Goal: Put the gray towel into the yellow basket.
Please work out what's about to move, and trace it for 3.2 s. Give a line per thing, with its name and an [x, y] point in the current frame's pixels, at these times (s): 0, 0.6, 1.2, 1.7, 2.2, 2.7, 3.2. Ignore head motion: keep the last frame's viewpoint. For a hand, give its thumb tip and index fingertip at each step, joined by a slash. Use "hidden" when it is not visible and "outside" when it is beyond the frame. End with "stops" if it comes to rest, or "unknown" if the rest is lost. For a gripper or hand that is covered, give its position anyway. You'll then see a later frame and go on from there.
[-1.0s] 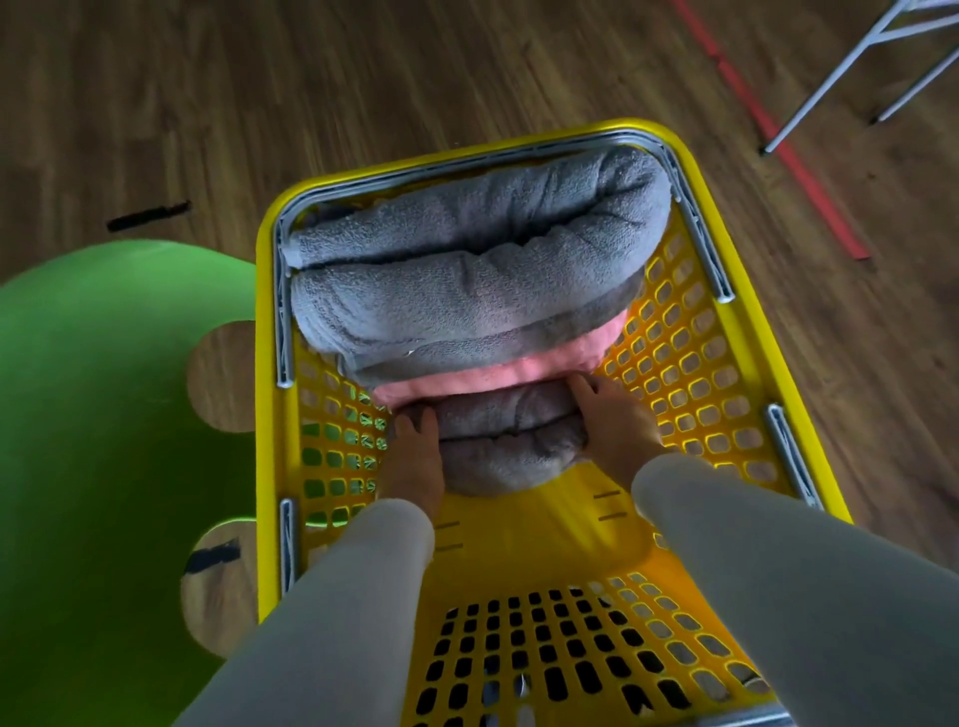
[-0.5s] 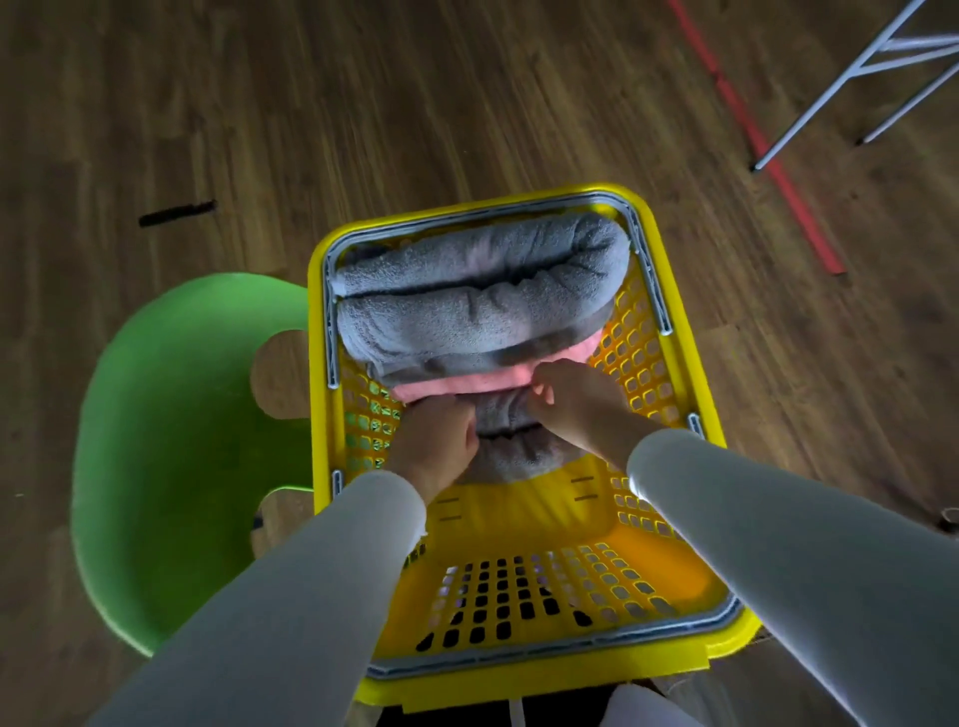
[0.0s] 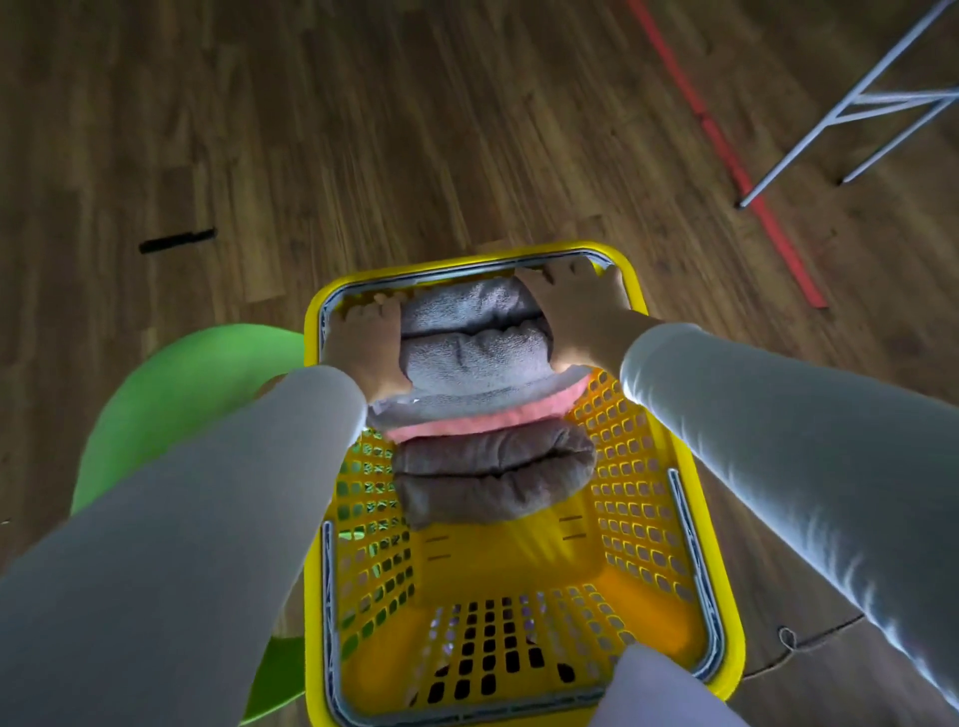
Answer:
folded gray towel: [472, 333] [504, 486] [499, 558] stops
folded gray towel: [477, 402] [477, 402] [477, 402] [477, 402] [477, 402] [472, 372] [475, 355]
left hand: [404, 392]/[392, 305] [433, 532]/[422, 467] [442, 591]/[445, 532] [441, 574]/[447, 522] [449, 603]/[442, 513] [436, 419]/[432, 354] [424, 393]/[408, 330]
right hand: [553, 362]/[526, 267] [582, 533]/[570, 431] [569, 576]/[547, 521] [558, 539]/[551, 509] [574, 579]/[559, 511] [520, 402]/[515, 332] [542, 377]/[535, 308]

